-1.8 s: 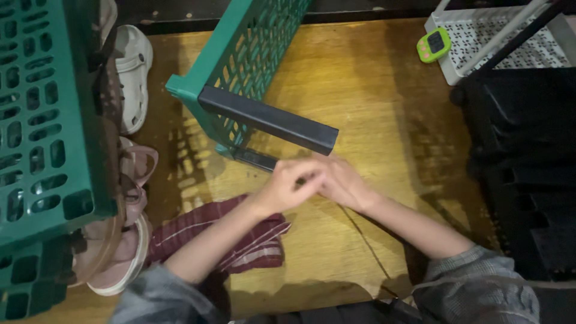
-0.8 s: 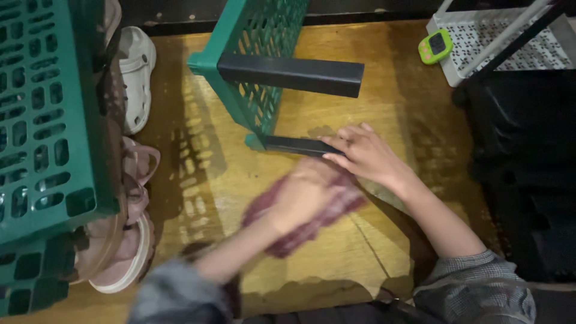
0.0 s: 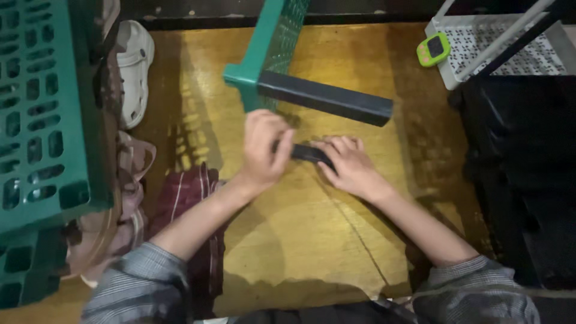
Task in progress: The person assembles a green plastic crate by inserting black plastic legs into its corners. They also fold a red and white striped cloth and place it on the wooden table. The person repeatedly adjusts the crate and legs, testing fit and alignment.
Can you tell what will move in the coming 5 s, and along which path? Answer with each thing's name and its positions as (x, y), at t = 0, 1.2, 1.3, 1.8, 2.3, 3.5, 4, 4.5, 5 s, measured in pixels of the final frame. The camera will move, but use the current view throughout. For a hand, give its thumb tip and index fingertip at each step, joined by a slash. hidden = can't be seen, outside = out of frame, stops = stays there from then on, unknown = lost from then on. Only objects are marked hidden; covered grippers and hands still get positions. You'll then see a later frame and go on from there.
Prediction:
green perforated plastic crate panel: (270, 50) (278, 55) (279, 56) (279, 56) (288, 52) (289, 52) (286, 59) (293, 41) (293, 41)
black plastic leg: (311, 154) (313, 154) (315, 154) (315, 152) (323, 150) (329, 145) (350, 156) (484, 174) (505, 205)
black plastic leg: (324, 98) (344, 100) (346, 100) (344, 100) (357, 93) (355, 88) (354, 102) stops
left hand: (291, 142)/(286, 140) (274, 156)/(270, 121) (274, 158)/(272, 124) (274, 158)/(278, 134) (278, 155)/(280, 134) (276, 151)/(277, 136) (279, 154)/(268, 138) (303, 166)/(298, 162) (340, 183)/(332, 186)
right hand: (318, 165)/(317, 143) (277, 161)/(285, 139) (274, 160)/(284, 140) (277, 158)/(290, 141) (280, 157)/(291, 135) (279, 155)/(295, 136) (327, 176)/(321, 159) (472, 165)/(474, 164) (487, 190)/(507, 197)

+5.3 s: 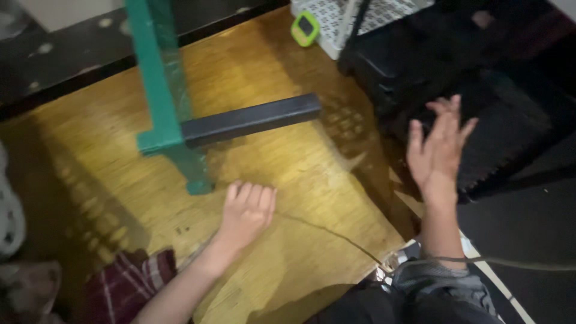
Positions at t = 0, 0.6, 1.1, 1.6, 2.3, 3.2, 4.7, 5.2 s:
green perforated plastic crate panel: (162, 76) (162, 76) (141, 56) (143, 62) (144, 71) (156, 95) (156, 95) (135, 71)
black plastic leg: (251, 120) (251, 120) (226, 114) (238, 119) (234, 124) (353, 159) hidden hidden
left hand: (273, 192)/(267, 198) (244, 189)/(233, 190) (164, 147)/(151, 99) (160, 151)/(156, 112) (153, 152)/(155, 128) (284, 209)/(300, 196) (281, 201)/(289, 191) (151, 136)/(106, 120)
right hand: (412, 124)/(429, 109) (275, 164)/(263, 158) (165, 149)/(161, 107) (171, 151)/(179, 120) (167, 167)/(195, 128) (336, 168)/(348, 152) (296, 180)/(284, 141) (204, 161)/(184, 125)

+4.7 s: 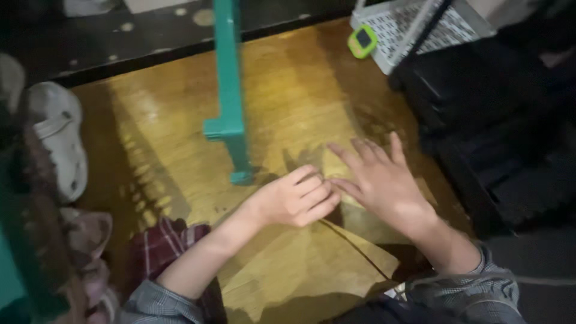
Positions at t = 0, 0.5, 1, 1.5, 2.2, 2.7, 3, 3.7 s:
green perforated plastic crate panel: (229, 81) (216, 55) (158, 56) (170, 62) (196, 75) (236, 74) (223, 69) (219, 80)
left hand: (325, 200)/(335, 191) (225, 115)/(194, 93) (95, 110)/(46, 80) (102, 94)/(70, 78) (93, 86)/(67, 69) (94, 89)/(75, 70) (109, 98)/(53, 55) (205, 112)/(150, 102)
right hand: (341, 183)/(336, 143) (264, 147)/(253, 110) (273, 121)/(272, 93) (273, 117)/(273, 94) (361, 66)/(364, 59) (354, 93)/(366, 87) (341, 99)/(360, 94) (353, 89)/(365, 72)

